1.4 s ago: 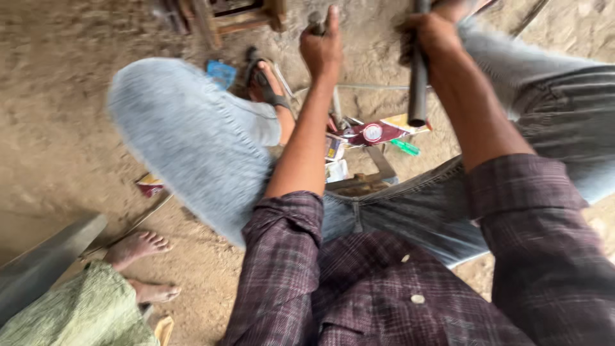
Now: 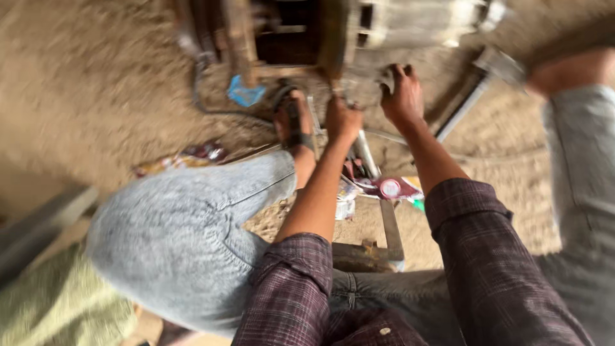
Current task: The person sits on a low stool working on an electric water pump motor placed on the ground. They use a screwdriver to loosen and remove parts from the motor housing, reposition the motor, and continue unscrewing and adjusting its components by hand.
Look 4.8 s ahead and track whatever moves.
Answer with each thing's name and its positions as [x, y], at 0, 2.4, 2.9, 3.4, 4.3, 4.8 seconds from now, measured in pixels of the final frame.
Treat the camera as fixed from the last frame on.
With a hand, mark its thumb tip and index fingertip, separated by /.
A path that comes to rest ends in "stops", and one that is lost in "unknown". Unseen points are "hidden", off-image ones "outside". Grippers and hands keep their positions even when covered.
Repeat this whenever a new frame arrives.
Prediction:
water pump housing with rotor: [341, 27] hidden hidden [357, 11] [346, 13] [344, 6]
long steel rod tool: [362, 146] [347, 106] stops
small dark metal nut: [386, 79] [371, 60] [371, 73] hidden hidden hidden
right hand: [382, 82]/[387, 63] [397, 58]/[384, 41] [393, 74]/[381, 54] [328, 37]/[329, 19] [292, 31]/[291, 13] [281, 39]/[286, 29]

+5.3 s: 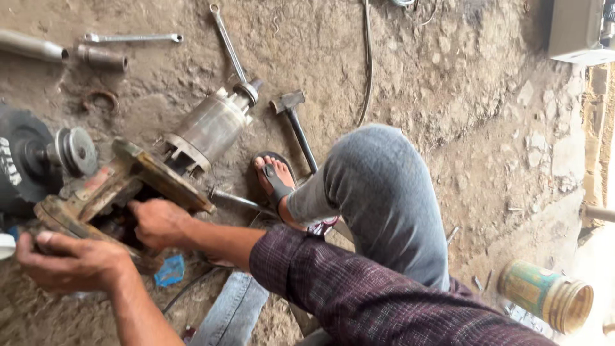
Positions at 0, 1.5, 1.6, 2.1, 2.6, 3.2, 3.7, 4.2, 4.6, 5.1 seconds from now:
water pump housing with rotor: [163, 171] [190, 176] [191, 176] [189, 172] [189, 170] [170, 174] [173, 178] [179, 161] [178, 168] [176, 172]
left hand: [48, 243]/[30, 239] [75, 228]/[53, 235] [77, 226]/[58, 235] [80, 222]/[56, 232] [84, 217]/[69, 228] [59, 221]/[57, 223] [66, 209]/[57, 211] [77, 190]/[54, 199] [77, 198]/[58, 204] [86, 202]/[66, 211]
right hand: [128, 227]/[121, 204] [158, 203]/[152, 196] [158, 200]/[154, 195] [155, 197]/[152, 191] [157, 201]/[147, 192] [168, 201]/[150, 177] [139, 211]/[131, 177] [177, 211]/[170, 195] [186, 194]/[182, 182] [188, 195]/[187, 187]

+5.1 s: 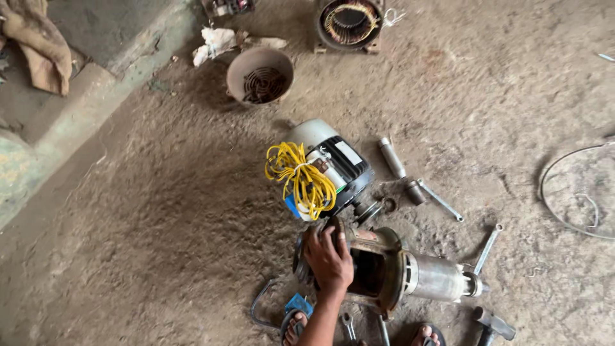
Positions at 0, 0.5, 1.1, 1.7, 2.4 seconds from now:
open-ended steel wrench: [349, 329] [370, 300] [395, 265] [391, 278] [388, 276]
right hand: [355, 286]/[360, 281] [368, 295]/[371, 292] [406, 265]/[413, 265] [400, 278]/[404, 274] [399, 288]/[405, 287]

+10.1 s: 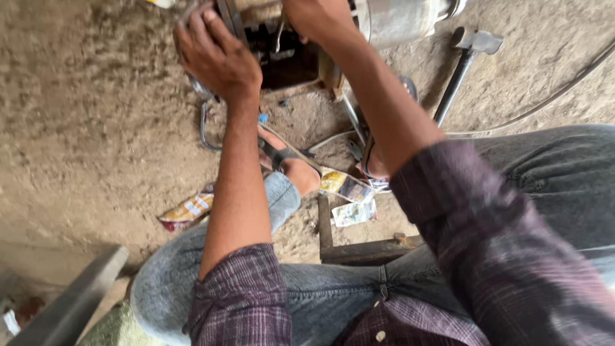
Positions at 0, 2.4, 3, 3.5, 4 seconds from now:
water pump housing with rotor: [322, 53] hidden hidden [329, 24] [314, 25]
open-ended steel wrench: [281, 29] [304, 57] [301, 60] [298, 63] [311, 33]
right hand: outside/[285, 4] [316, 64]/[317, 78] unknown

